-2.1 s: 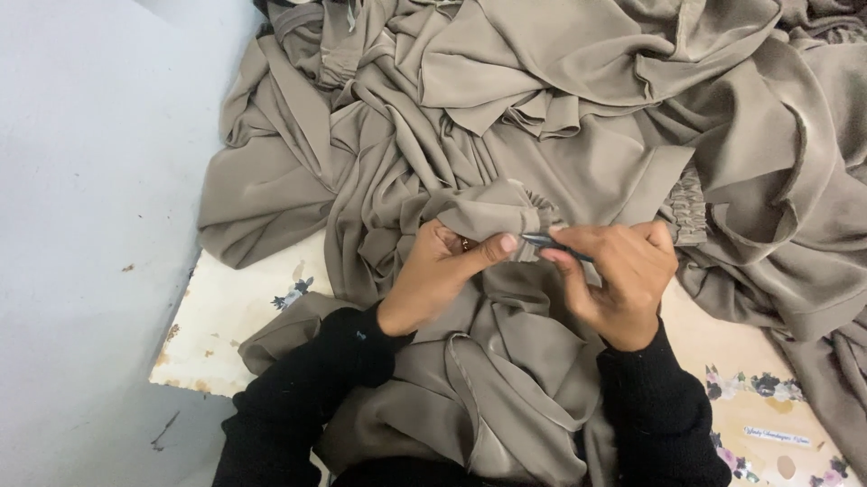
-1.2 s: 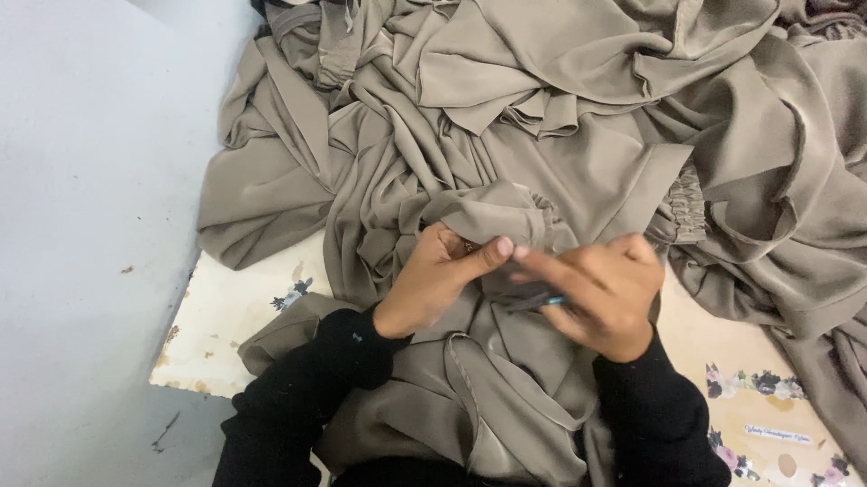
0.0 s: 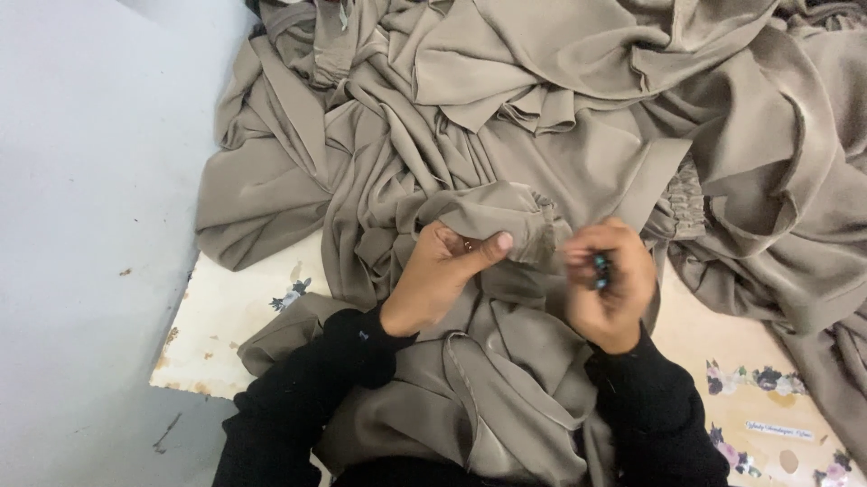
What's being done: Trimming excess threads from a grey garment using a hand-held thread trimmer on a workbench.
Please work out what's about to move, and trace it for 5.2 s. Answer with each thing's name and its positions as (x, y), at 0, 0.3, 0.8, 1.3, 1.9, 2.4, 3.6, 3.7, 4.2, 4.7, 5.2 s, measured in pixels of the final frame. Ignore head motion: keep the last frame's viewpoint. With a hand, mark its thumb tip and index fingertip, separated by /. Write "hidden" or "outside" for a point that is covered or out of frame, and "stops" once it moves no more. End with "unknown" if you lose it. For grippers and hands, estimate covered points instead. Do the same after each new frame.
black and teal thread snips: (599, 268) (580, 263) (569, 275) (566, 229) (552, 235) (547, 229) (705, 153) (625, 190) (520, 295) (533, 300) (522, 297)
grey garment with elastic waistband: (488, 345) (486, 342) (489, 341) (488, 341) (487, 343) (488, 347) (513, 305) (493, 314) (471, 339) (465, 344) (469, 367)
left hand: (508, 238)/(511, 215) (503, 232)/(509, 216) (493, 219)/(508, 211) (473, 209)/(496, 211) (485, 222)/(497, 238) (504, 207)/(509, 221) (385, 33)/outside (445, 172)/(410, 145) (391, 208)/(405, 221) (452, 256)/(428, 225) (480, 289)/(465, 263)
right hand: (576, 245)/(561, 243) (548, 229)/(543, 238) (542, 247)/(537, 246) (543, 230)/(561, 209) (531, 237)/(543, 220) (542, 227)/(550, 217) (717, 134)/(717, 108) (639, 199)/(630, 161) (531, 269)/(528, 265) (502, 308)/(516, 270) (502, 295)/(514, 284)

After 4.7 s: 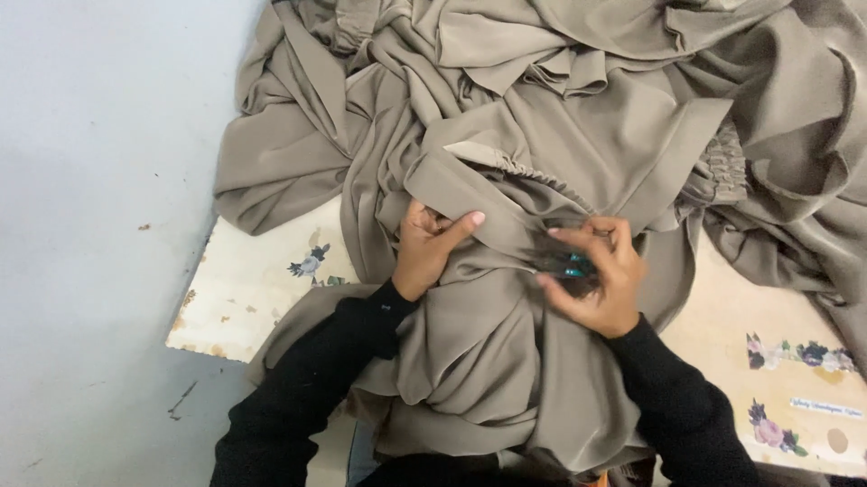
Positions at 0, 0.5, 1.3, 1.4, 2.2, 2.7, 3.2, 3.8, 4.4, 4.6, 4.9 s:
black and teal thread snips: (569, 264) (557, 260) (595, 262) (584, 276) (624, 270) (710, 244) (587, 255) (571, 259) (826, 246) (744, 219) (657, 191)
grey garment with elastic waistband: (494, 311) (499, 336) (503, 331) (500, 330) (512, 322) (520, 320) (505, 331) (500, 335) (537, 314) (559, 299) (543, 317)
left hand: (482, 218)/(456, 187) (512, 253)/(495, 228) (499, 254)/(473, 213) (491, 248)/(461, 219) (484, 206)/(475, 213) (488, 245)/(488, 196) (479, 260)/(448, 194) (485, 268)/(477, 195) (538, 234)/(521, 213) (529, 213)/(477, 176) (517, 236)/(489, 181)
right hand: (535, 274)/(552, 232) (536, 259)/(549, 247) (569, 253)/(586, 241) (534, 279)/(581, 247) (630, 279)/(620, 246) (681, 217)/(707, 217) (572, 251)/(583, 248) (561, 256)/(568, 251) (804, 225)/(796, 212) outside/(851, 195) (637, 203)/(663, 168)

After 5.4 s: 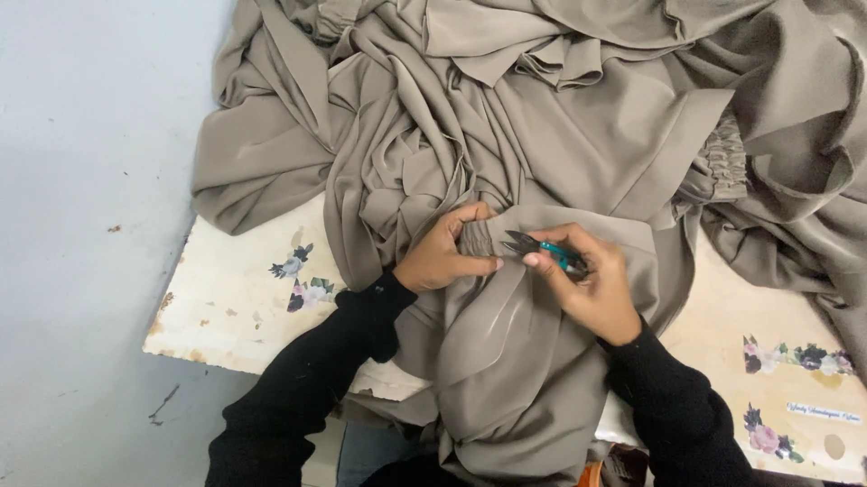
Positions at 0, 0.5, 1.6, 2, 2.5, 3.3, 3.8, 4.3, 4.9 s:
black and teal thread snips: (545, 250) (539, 251) (537, 254) (544, 253) (544, 252) (573, 251) (577, 271) (596, 281) (536, 265)
left hand: (505, 264)/(496, 234) (490, 268)/(494, 230) (486, 280)/(505, 254) (491, 281)/(506, 258) (490, 291)/(504, 271) (497, 306)/(508, 273) (494, 226)/(482, 244) (500, 238)/(482, 236) (506, 237)/(478, 239)
right hand: (523, 256)/(528, 236) (527, 258)/(533, 242) (525, 260)/(533, 246) (532, 254)/(535, 244) (528, 257)/(530, 240) (544, 257)/(551, 242) (549, 262)/(553, 242) (554, 309)/(553, 266) (529, 267)/(530, 256)

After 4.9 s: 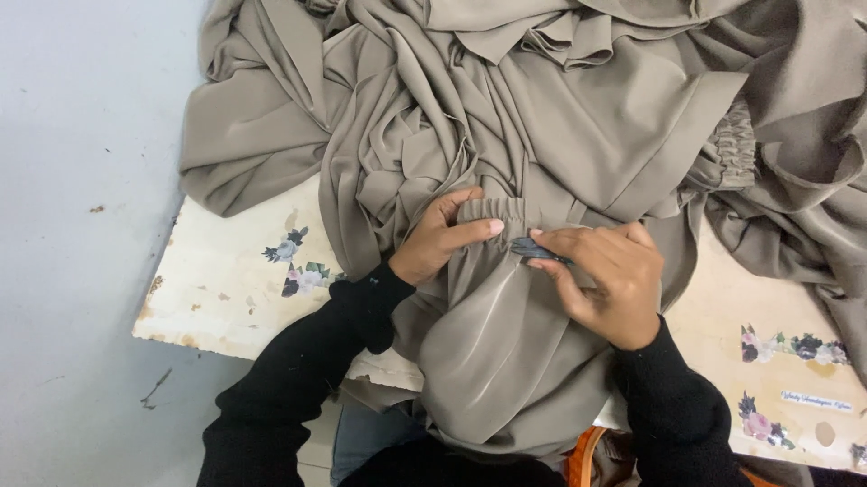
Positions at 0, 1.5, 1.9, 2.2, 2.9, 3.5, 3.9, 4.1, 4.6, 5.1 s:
black and teal thread snips: (539, 252) hidden (567, 235) (546, 233) (554, 234) (561, 230) (597, 231) (573, 238) (575, 241) (543, 228)
left hand: (510, 223)/(481, 224) (453, 188)/(452, 161) (483, 198)/(474, 152) (492, 209)/(485, 169) (487, 210)/(483, 171) (498, 208)/(491, 157) (501, 220)/(472, 158) (517, 240)/(492, 173) (506, 229)/(470, 158) (509, 233)/(473, 162)
right hand: (532, 253)/(534, 242) (533, 249)/(534, 258) (549, 241)/(561, 211) (531, 233)/(543, 215) (539, 236)/(554, 221) (551, 225)/(561, 219) (554, 227)/(588, 211) (534, 224)/(550, 210) (544, 259)/(555, 228) (554, 228)/(554, 222)

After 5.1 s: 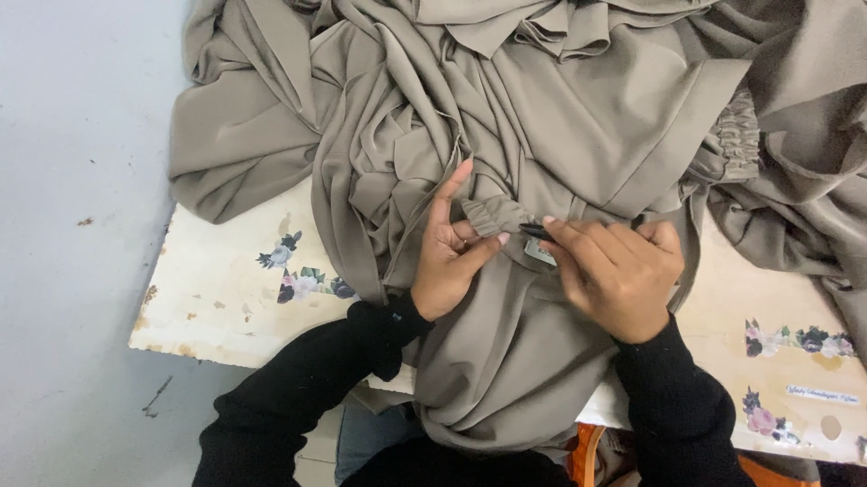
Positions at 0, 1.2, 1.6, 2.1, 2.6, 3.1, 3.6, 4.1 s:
black and teal thread snips: (539, 233) (782, 183) (624, 228) (551, 239) (567, 251) (669, 222) (549, 287) (529, 288)
grey garment with elastic waistband: (504, 331) (519, 332) (510, 333) (500, 331) (501, 334) (508, 332) (495, 327) (486, 334)
left hand: (504, 237)/(465, 164) (509, 245)/(502, 188) (512, 240)/(496, 177) (504, 238)/(499, 179) (509, 241)/(507, 181) (506, 241)/(493, 168) (496, 231)/(482, 165) (503, 238)/(483, 167)
right hand: (550, 232)/(550, 226) (789, 180)/(797, 164) (564, 218)/(581, 198) (526, 247)/(538, 226) (532, 255)/(539, 227) (629, 200)/(653, 183) (539, 291)/(553, 273) (519, 287)/(526, 274)

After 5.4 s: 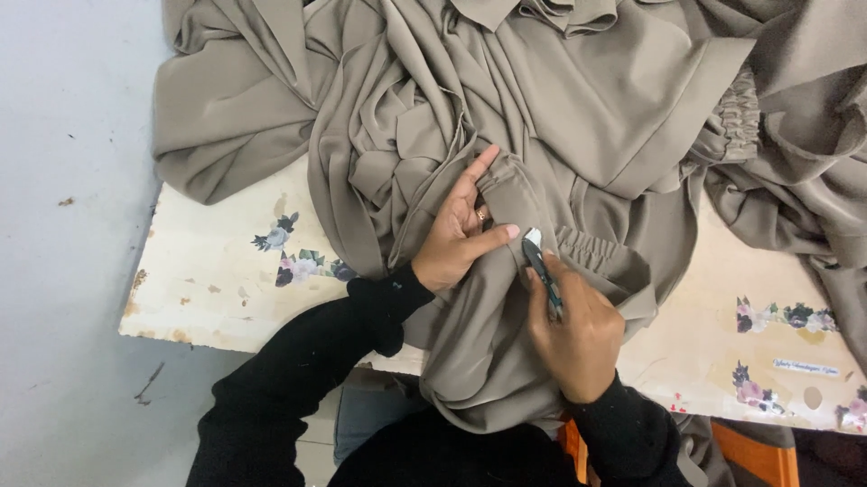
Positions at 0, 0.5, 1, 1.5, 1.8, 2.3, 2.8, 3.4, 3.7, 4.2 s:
black and teal thread snips: (543, 276) (593, 266) (602, 208) (618, 211) (663, 213) (628, 236) (547, 241) stops
grey garment with elastic waistband: (492, 321) (499, 322) (518, 316) (520, 319) (521, 315) (513, 318) (512, 325) (505, 316) stops
left hand: (516, 230)/(492, 146) (512, 230)/(493, 149) (515, 235)/(503, 155) (524, 231)/(501, 155) (526, 246)/(489, 149) (516, 245)/(488, 153) (526, 258)/(505, 163) (516, 234)/(479, 143) stops
right hand: (534, 268)/(543, 261) (571, 261)/(596, 238) (561, 200)/(572, 206) (598, 193)/(592, 202) (620, 189)/(637, 186) (601, 216)/(594, 213) (561, 209)/(559, 216) (529, 239)/(541, 231) (529, 235)/(536, 233) (527, 236)/(528, 240)

